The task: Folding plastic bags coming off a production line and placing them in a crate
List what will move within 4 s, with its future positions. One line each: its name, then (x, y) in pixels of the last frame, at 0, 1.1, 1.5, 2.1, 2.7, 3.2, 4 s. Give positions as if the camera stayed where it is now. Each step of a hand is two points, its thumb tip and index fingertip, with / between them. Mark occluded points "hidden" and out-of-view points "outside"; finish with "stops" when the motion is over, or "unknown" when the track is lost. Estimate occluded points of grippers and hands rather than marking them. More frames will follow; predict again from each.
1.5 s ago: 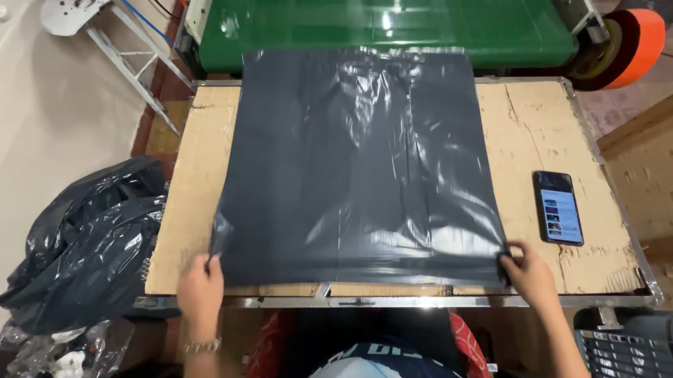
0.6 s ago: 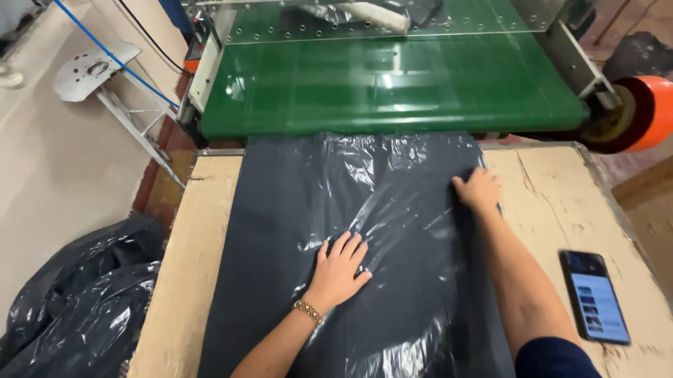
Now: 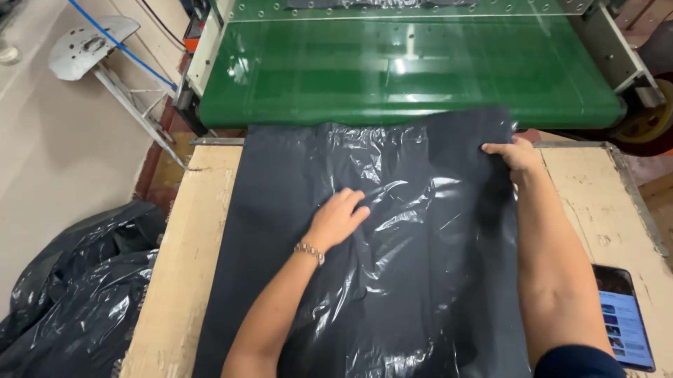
black plastic bag: (368, 252) (374, 306) (381, 305) (377, 305) (388, 326) (393, 327) (381, 323)
left hand: (367, 209)/(364, 197) (320, 204)/(310, 178) (273, 198)/(272, 184) (223, 228)/(212, 237) outside (379, 365)/(368, 321) (360, 295)/(341, 257)
right hand: (475, 148)/(488, 139) (466, 215)/(458, 194) (481, 207)/(475, 188) (576, 224)/(576, 232) outside/(530, 351) (388, 376)/(408, 321) (397, 289)/(416, 255)

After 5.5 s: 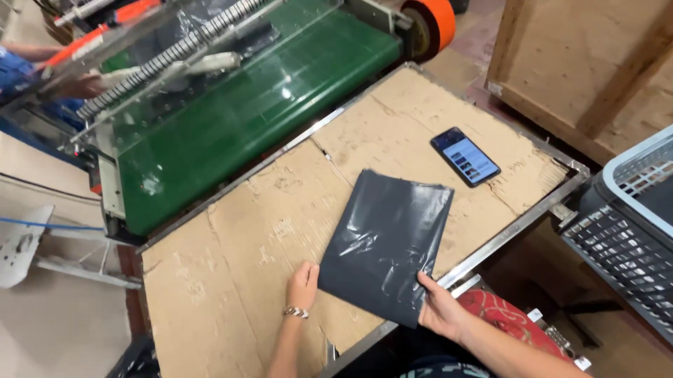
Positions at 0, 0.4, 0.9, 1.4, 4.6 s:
black plastic bag: (386, 244) (386, 252) (397, 243) (619, 139) hidden
left hand: (316, 266)/(314, 275) (318, 272)/(315, 280) (369, 223)/(364, 219) (344, 243)/(339, 227) unknown
right hand: (417, 274)/(396, 283) (443, 249)/(433, 246) (438, 246)/(458, 218) outside (381, 225)/(378, 204)

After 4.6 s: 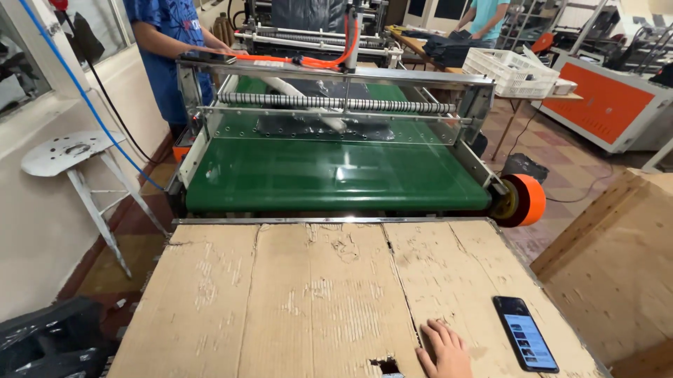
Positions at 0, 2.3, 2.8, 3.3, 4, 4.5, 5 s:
black plastic bag: (324, 113) (324, 113) (324, 113) (324, 113) (341, 178) (356, 252) (392, 369)
right hand: (417, 349)/(422, 326) (419, 355)/(424, 332) (420, 356)/(425, 332) (413, 357)/(418, 331) (414, 362)/(420, 334) (450, 344)/(477, 323) outside

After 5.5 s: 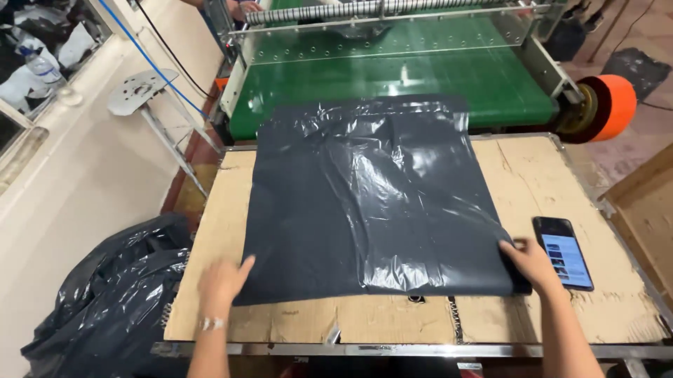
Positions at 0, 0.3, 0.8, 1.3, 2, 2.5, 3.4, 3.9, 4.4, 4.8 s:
black plastic bag: (373, 200) (371, 202) (369, 206) (377, 208) (382, 229) (377, 226) (375, 212) (367, 205) (364, 202) (376, 236)
left hand: (252, 257)/(232, 272) (249, 273)/(243, 274) (247, 291)/(249, 289) (242, 296)/(246, 295) (233, 337)/(221, 325) (360, 238)/(361, 214) (365, 193)/(364, 184) (340, 174)/(345, 173) (325, 166)/(335, 167) (232, 174)/(223, 185)
right hand: (500, 242)/(510, 242) (512, 262)/(518, 269) (515, 290)/(539, 285) (513, 304)/(534, 288) (527, 330)/(541, 312) (360, 269)/(359, 243) (446, 143)/(461, 134) (445, 149)/(459, 141) (442, 137)/(446, 133) (476, 192)/(476, 191)

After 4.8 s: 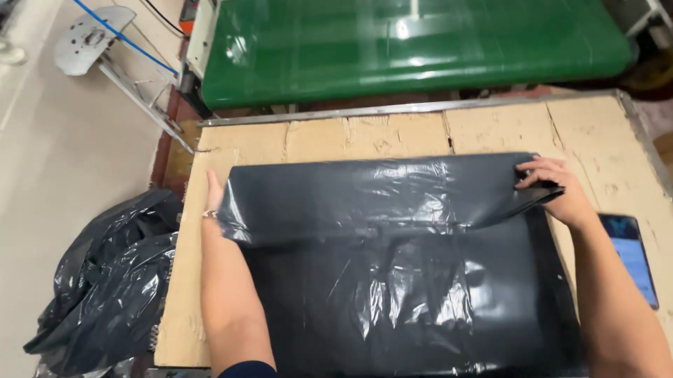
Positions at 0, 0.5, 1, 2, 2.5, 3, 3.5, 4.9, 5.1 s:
black plastic bag: (394, 262) (392, 268) (401, 277) (402, 275) (405, 272) (401, 267) (401, 275) (454, 282) (457, 287)
left hand: (210, 166)/(203, 176) (340, 177)/(335, 157) (268, 186)/(272, 176) (259, 342)/(264, 327) (322, 305)/(303, 273) (358, 253)/(339, 218) (296, 328)/(296, 306) (373, 260)/(364, 261) (383, 256)/(374, 253)
right hand: (521, 190)/(520, 188) (408, 175)/(405, 154) (490, 164)/(485, 156) (534, 324)/(537, 306) (430, 302)/(454, 261) (405, 244)/(428, 211) (381, 305)/(394, 263) (448, 369)/(459, 370) outside

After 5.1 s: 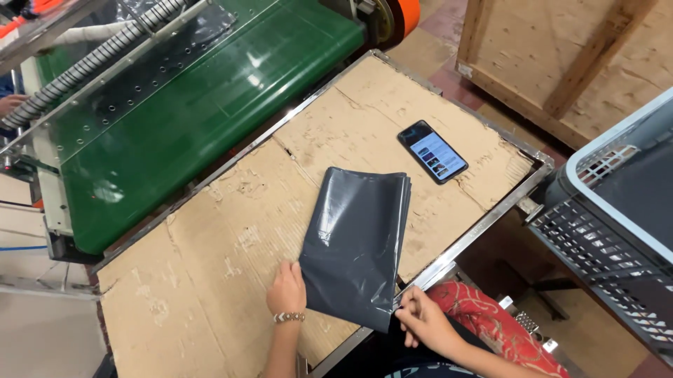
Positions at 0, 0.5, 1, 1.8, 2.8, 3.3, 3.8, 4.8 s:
black plastic bag: (355, 247) (369, 252) (671, 157) (669, 207) hidden hidden hidden hidden
left hand: (296, 265)/(292, 268) (333, 244)/(330, 237) (328, 250)/(320, 235) (289, 291)/(287, 286) (292, 265)/(292, 261) (245, 270)/(242, 268) (250, 268)/(249, 269) (242, 283)/(244, 283)
right hand: (397, 311)/(404, 308) (411, 263)/(424, 228) outside outside unknown

